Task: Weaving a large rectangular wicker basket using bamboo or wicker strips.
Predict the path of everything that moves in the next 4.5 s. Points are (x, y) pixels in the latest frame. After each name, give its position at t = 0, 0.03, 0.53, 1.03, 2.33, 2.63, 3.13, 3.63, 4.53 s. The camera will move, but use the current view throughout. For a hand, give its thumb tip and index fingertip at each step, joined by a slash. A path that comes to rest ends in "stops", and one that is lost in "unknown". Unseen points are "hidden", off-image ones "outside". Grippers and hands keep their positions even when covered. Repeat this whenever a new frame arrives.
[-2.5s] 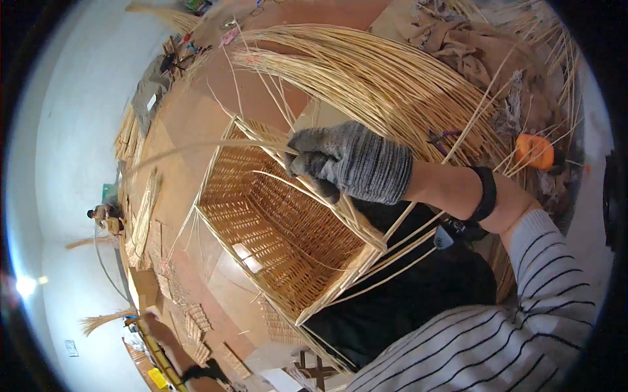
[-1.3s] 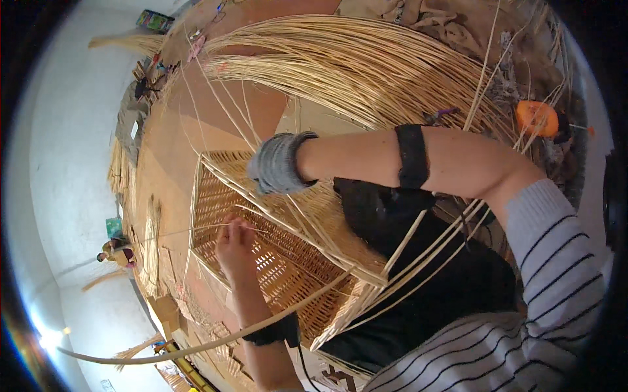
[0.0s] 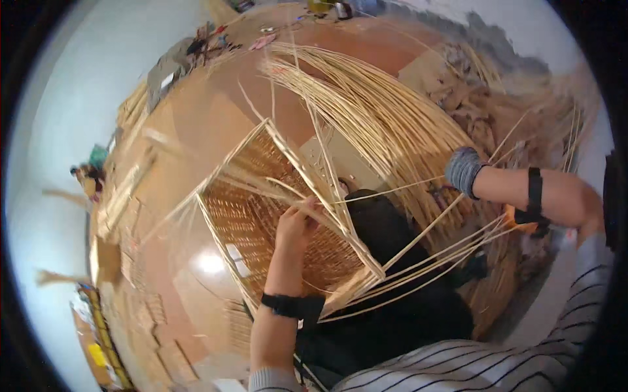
rectangular wicker basket: (280, 230) (291, 224) (259, 254) (259, 254) (284, 223) (292, 214) (292, 219) (293, 232) (285, 234)
long wicker strip: (358, 197) (371, 198) (279, 219) (284, 223) (353, 219) (346, 191) (339, 190) hidden hidden
left hand: (301, 196)/(305, 200) (314, 194)/(318, 197) (311, 265)/(332, 252) (312, 254)/(335, 252) (365, 249)/(367, 238) (383, 228)/(377, 241) (346, 230)/(358, 221) (267, 296)/(253, 282) (332, 234)/(342, 210)
right hand: (459, 190)/(459, 182) (470, 187)/(469, 179) (479, 163)/(476, 158) (385, 201)/(386, 189) (385, 195)/(380, 190) (336, 149)/(334, 146) (358, 258)/(365, 236) (355, 263)/(364, 216) (360, 243)/(363, 223)

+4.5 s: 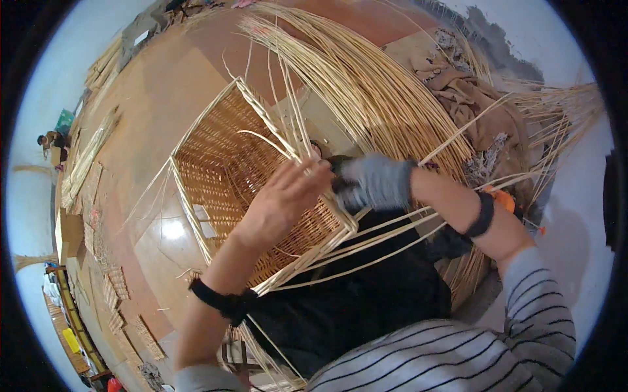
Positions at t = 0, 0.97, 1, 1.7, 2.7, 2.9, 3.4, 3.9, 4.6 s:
rectangular wicker basket: (255, 188) (267, 183) (273, 179) (271, 179) (271, 181) (270, 185) (250, 156) (257, 146) (239, 155)
left hand: (307, 192)/(322, 163) (234, 240)/(213, 226) (241, 243)/(217, 229) (206, 199)/(204, 186) (258, 271)/(239, 255) (260, 274)/(239, 257) (181, 208)/(188, 206) (199, 201)/(211, 200) (247, 285)/(213, 269)
right hand: (338, 203)/(341, 183) (337, 186)/(351, 142) (333, 181)/(351, 138) (364, 184)/(371, 143) (365, 207)/(371, 180) (367, 205)/(371, 179) (297, 85)/(307, 73) (264, 47)/(273, 39) (382, 188)/(392, 171)

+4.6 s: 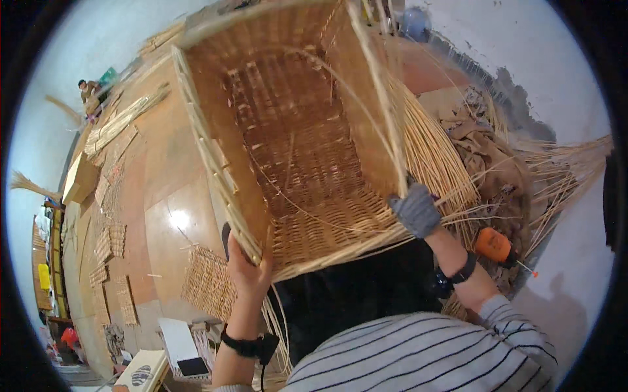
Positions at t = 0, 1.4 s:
rectangular wicker basket: (294, 137) (309, 170)
left hand: (265, 246)/(241, 224) (366, 229)/(351, 217)
right hand: (389, 197)/(399, 187) (413, 220)/(402, 204)

